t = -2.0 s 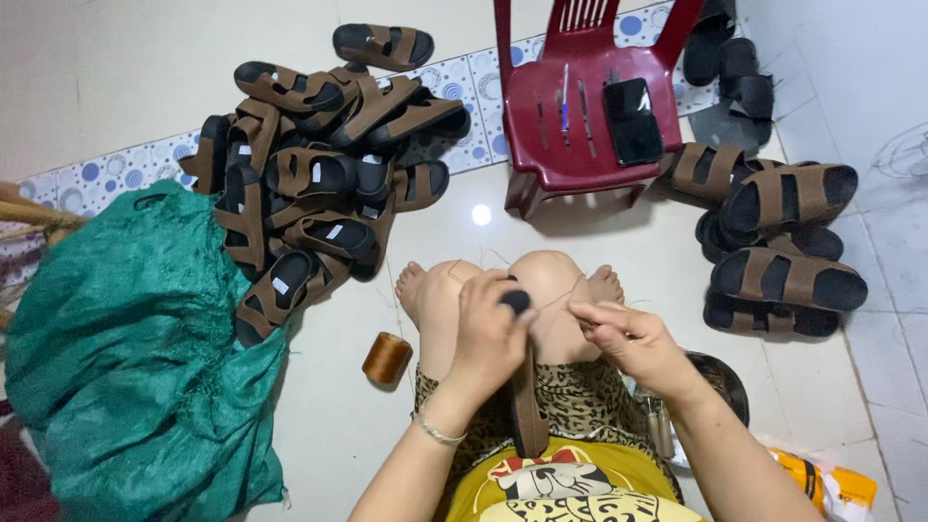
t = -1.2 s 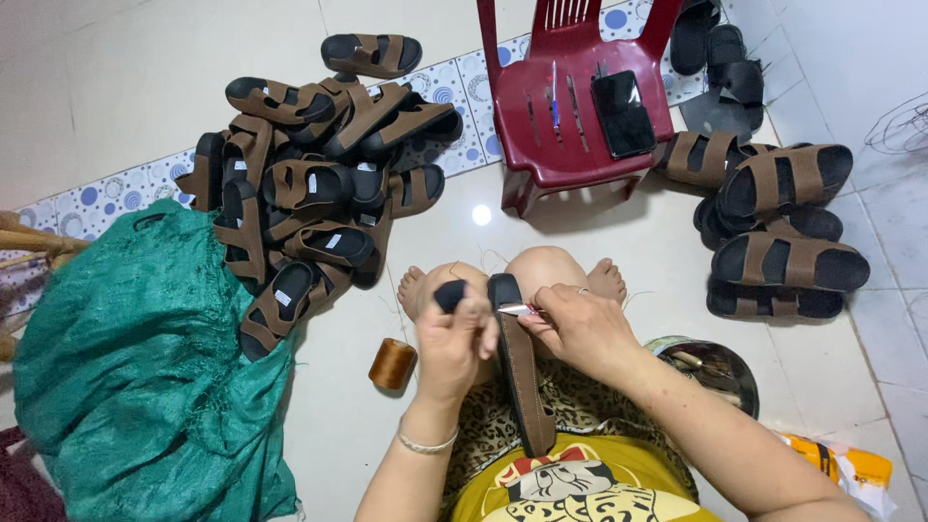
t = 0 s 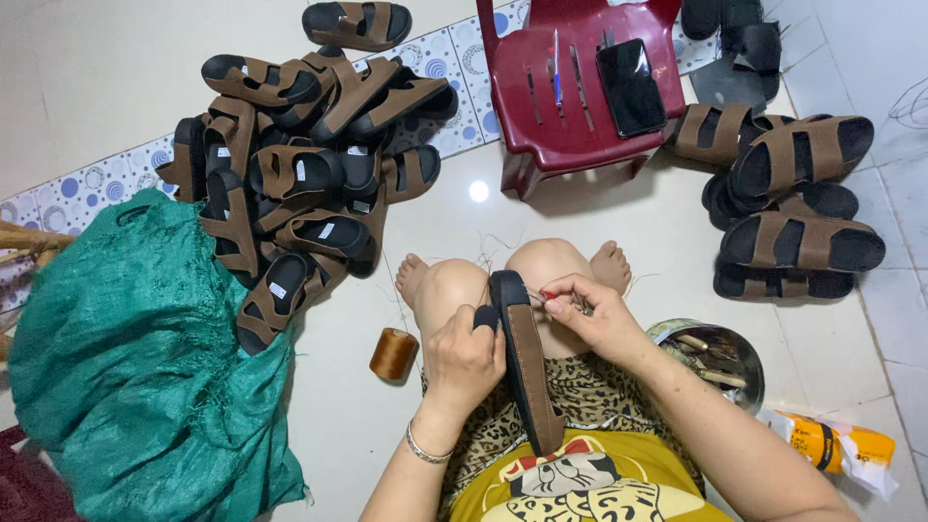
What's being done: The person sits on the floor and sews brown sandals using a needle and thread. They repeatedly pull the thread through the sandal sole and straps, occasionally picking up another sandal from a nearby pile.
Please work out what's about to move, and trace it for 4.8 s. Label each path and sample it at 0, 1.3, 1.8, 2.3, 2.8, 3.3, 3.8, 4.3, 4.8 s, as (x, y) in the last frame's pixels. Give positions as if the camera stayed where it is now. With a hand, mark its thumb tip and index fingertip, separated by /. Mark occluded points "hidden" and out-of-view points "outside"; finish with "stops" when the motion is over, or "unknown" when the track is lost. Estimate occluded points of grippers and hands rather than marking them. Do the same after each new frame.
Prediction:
brown sandal with black sole: (526, 362) (526, 358) (529, 350) (471, 294) (514, 318) (515, 317) (518, 311) (511, 306) (502, 305)
red-handled thread snips: (545, 297) (582, 155) (583, 136) (579, 101) stops
wooden-handled sewing awl: hidden hidden hidden hidden (654, 321) (560, 372) (566, 364) hidden hidden
brown sewing thread: (534, 303) hidden hidden hidden hidden (444, 356) (444, 356) (444, 356) (443, 386)
left hand: (493, 326)/(481, 350) (293, 280)/(293, 323) (561, 291)/(506, 297) (459, 292)/(409, 244) (474, 404)/(483, 390) (533, 410)/(503, 337) (542, 409)/(505, 336) (548, 400)/(502, 335) (505, 473)/(506, 428)
right hand: (546, 302)/(541, 291) (578, 159)/(585, 160) (586, 157)/(588, 149) (653, 264)/(653, 253) (651, 296)/(646, 267) (578, 392)/(540, 374) (592, 383)/(546, 373) (587, 397)/(564, 372) (516, 399)/(494, 352)

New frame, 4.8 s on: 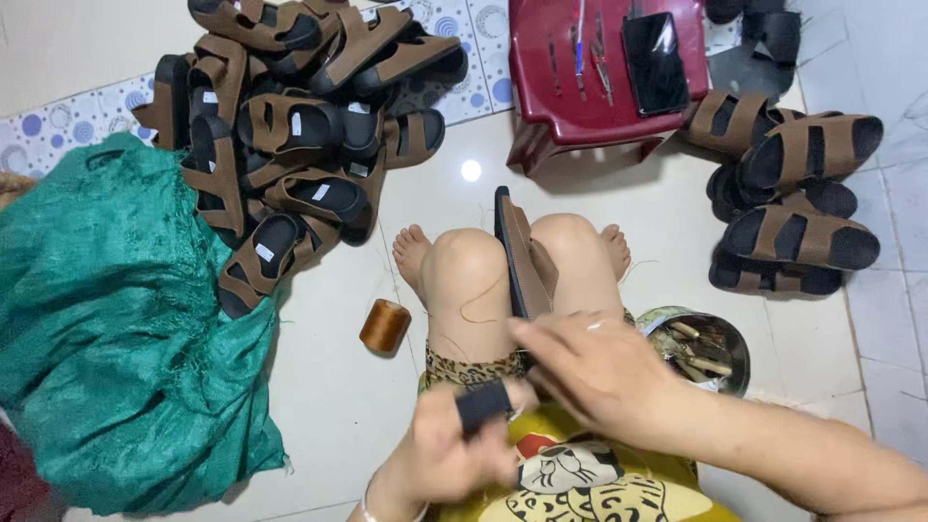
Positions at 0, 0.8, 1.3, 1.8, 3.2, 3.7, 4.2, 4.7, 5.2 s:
brown sandal with black sole: (525, 276) (526, 303) (523, 286) (535, 292) (536, 291) (532, 286) (531, 302) (534, 294) (534, 294)
wooden-handled sewing awl: hidden hidden hidden hidden (713, 328) (773, 395) (898, 343) (632, 351) (576, 356)
spool of brown thread: (383, 328) (383, 328) (398, 337) (417, 346) stops
brown sewing thread: (461, 355) (520, 375) (530, 368) (539, 363) (472, 344) (477, 361) (815, 291) (466, 347) (486, 351)
left hand: (526, 447)/(529, 401) (522, 411)/(512, 365) (448, 376)/(441, 404) (514, 378)/(502, 380) (367, 317)/(364, 301) (581, 367)/(516, 326) (564, 388)/(525, 350) (377, 340)/(354, 316) (549, 404)/(516, 321)
right hand: (534, 373)/(515, 324) (570, 339)/(552, 364) (538, 347)/(541, 320) (592, 366)/(572, 333) (681, 331)/(679, 334) (732, 406)/(697, 387) (854, 265)/(876, 231) (626, 369)/(598, 324) (594, 377)/(559, 358)

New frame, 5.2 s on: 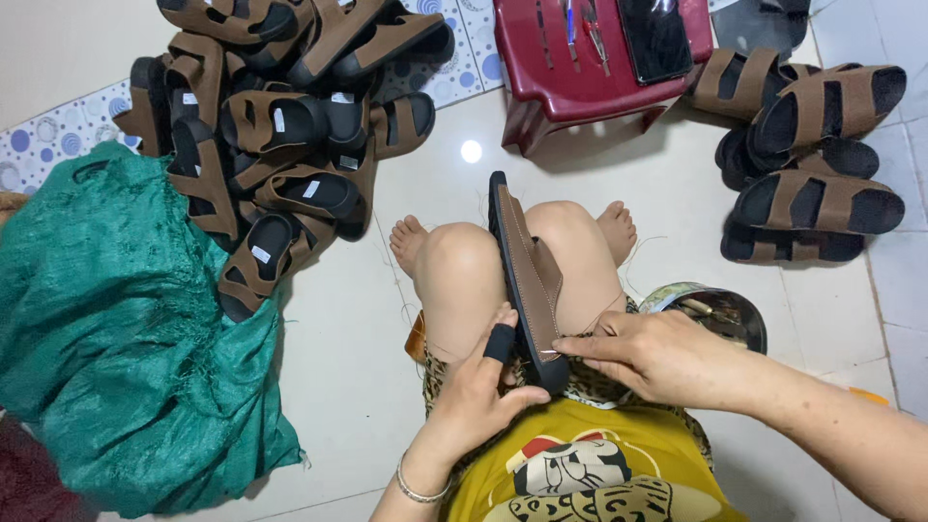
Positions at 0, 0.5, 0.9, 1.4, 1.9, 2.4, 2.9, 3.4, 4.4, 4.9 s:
wooden-handled sewing awl: (574, 345) (578, 344) (556, 343) (569, 357) (615, 346) (603, 336) hidden hidden (645, 263) (570, 341)
brown sewing thread: (482, 346) (503, 349) (520, 352) (541, 362) (555, 352) (550, 357) (574, 334) (507, 342) (474, 347) (448, 346)
left hand: (548, 396)/(510, 312) (564, 378)/(514, 313) (556, 379)/(508, 339) (541, 376)/(538, 356) (467, 339)/(452, 320) (594, 414)/(568, 422) (505, 358)/(486, 372) (468, 327)/(488, 316) (366, 308)/(357, 311) (542, 383)/(503, 300)
right hand: (594, 366)/(557, 348) (612, 364)/(565, 337) (559, 354)/(541, 325) (580, 364)/(556, 337) (585, 359)/(581, 356) (569, 354)/(566, 369) (676, 224)/(662, 223) (588, 371)/(576, 351) (615, 272)/(612, 232) (588, 356)/(550, 339)

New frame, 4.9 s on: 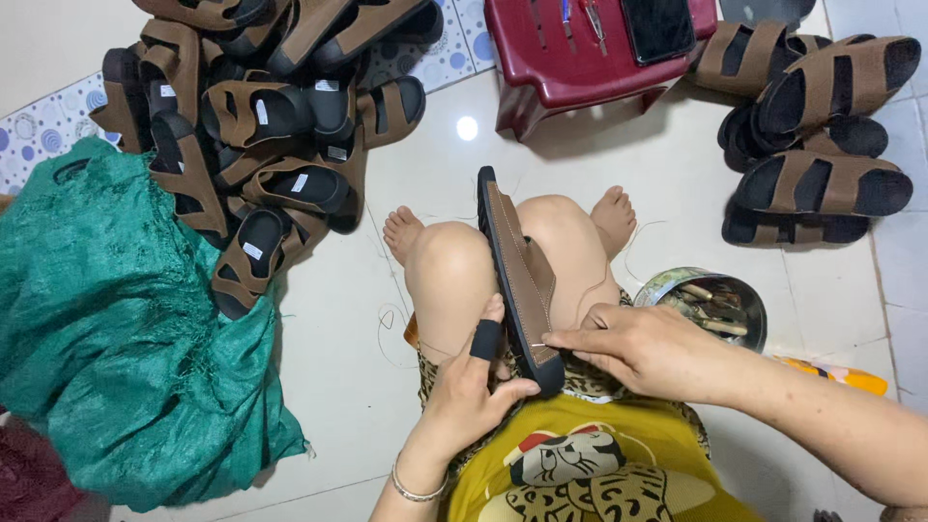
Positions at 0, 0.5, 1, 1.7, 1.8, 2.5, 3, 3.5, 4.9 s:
wooden-handled sewing awl: (566, 344) (562, 343) (559, 343) (652, 323) (628, 333) (602, 309) (782, 261) (625, 381) (558, 332)
brown sewing thread: (442, 352) (442, 352) (508, 352) (503, 347) (503, 345) (544, 341) (584, 322) (496, 332) (440, 354)
left hand: (538, 388)/(496, 305) (549, 377)/(495, 307) (476, 387)/(484, 389) (460, 359)/(434, 369) (414, 345)/(396, 338) (198, 339)/(201, 337) (455, 367)/(463, 347) (433, 314)/(451, 287) (532, 378)/(500, 303)
right hand: (584, 359)/(545, 341) (569, 360)/(559, 337) (555, 354)/(540, 316) (633, 343)/(601, 320) (599, 350)/(596, 355) (586, 303)/(580, 302) (777, 208)/(791, 186) (593, 386)/(611, 392) (583, 344)/(540, 331)

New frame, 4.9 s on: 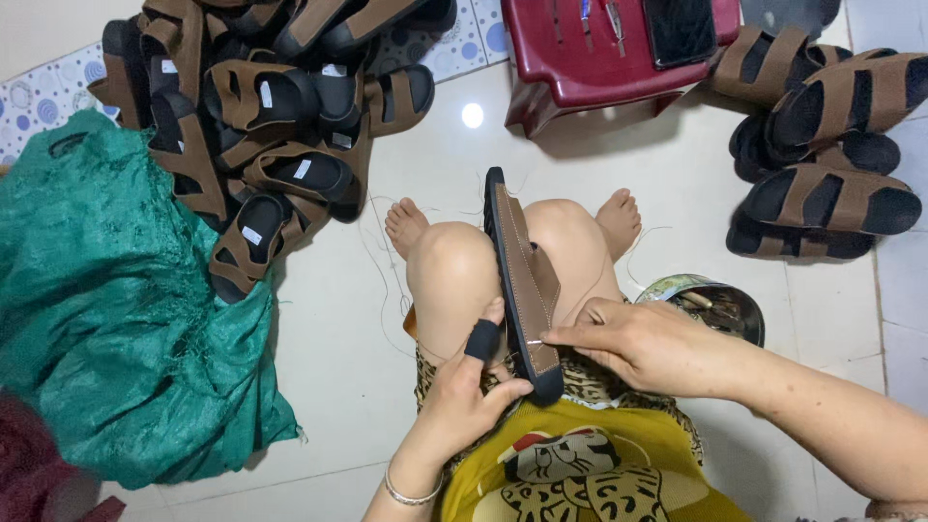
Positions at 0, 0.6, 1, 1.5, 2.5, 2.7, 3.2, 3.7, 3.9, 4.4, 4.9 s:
brown sandal with black sole: (522, 286) (525, 278) (524, 274) (530, 283) (545, 278) (523, 282) stops
wooden-handled sewing awl: (560, 341) (559, 340) (559, 340) (559, 339) (635, 382) (704, 342) (880, 240) (586, 399) (590, 340) (578, 342) (568, 344)
brown sewing thread: (439, 355) (439, 355) (470, 352) (509, 347) (578, 366) (565, 345) (578, 349) (475, 332) (463, 335) (465, 334) (441, 346)
left hand: (530, 385)/(502, 308) (545, 379)/(503, 305) (540, 375)/(501, 297) (487, 366)/(496, 364) (591, 388)/(549, 340) (579, 385)/(534, 342) (463, 400)/(489, 401) (311, 257)/(322, 239) (320, 259)/(330, 251) (364, 295)/(344, 284) (538, 384)/(501, 298)
right hand: (584, 355)/(542, 338) (613, 359)/(553, 332) (540, 337)/(536, 331) (558, 353)/(539, 320) (619, 385)/(637, 380) (610, 355)/(587, 326) (828, 216)/(836, 192) (574, 386)/(567, 396) (575, 310)/(559, 356) (622, 318)/(601, 283) (591, 357)/(548, 338)

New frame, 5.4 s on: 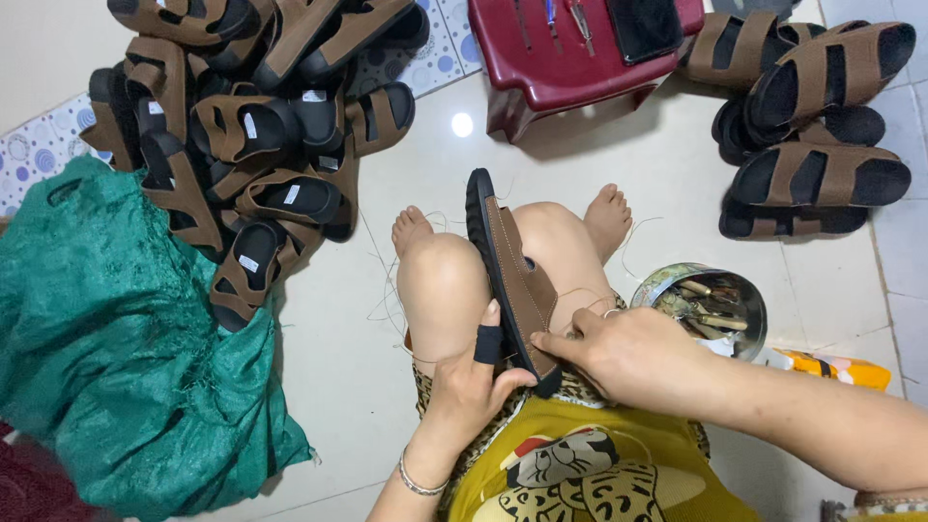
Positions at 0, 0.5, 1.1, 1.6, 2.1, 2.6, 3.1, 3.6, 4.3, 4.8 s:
wooden-handled sewing awl: (556, 344) (555, 341) (688, 302) (601, 328) hidden hidden hidden (580, 286) (553, 337) (543, 333)
brown sewing thread: (425, 360) (508, 350) (536, 333) (530, 347) (474, 345) (567, 322) (462, 322) (455, 331) (432, 357) (466, 349)
left hand: (538, 380)/(490, 311) (489, 370)/(478, 366) (466, 356)/(465, 358) (511, 388)/(502, 408) (557, 413)/(526, 424) (487, 381)/(469, 397) (394, 300)/(395, 269) (349, 280)/(367, 280) (517, 373)/(485, 301) (530, 369)/(491, 298)
right hand: (581, 362)/(538, 336) (544, 353)/(530, 319) (665, 333)/(623, 301) (562, 342)/(564, 354) (538, 359)/(514, 362) (745, 179)/(740, 170) (571, 384)/(566, 369) (559, 276)/(568, 331) (573, 352)/(535, 332) (581, 358)/(539, 329)

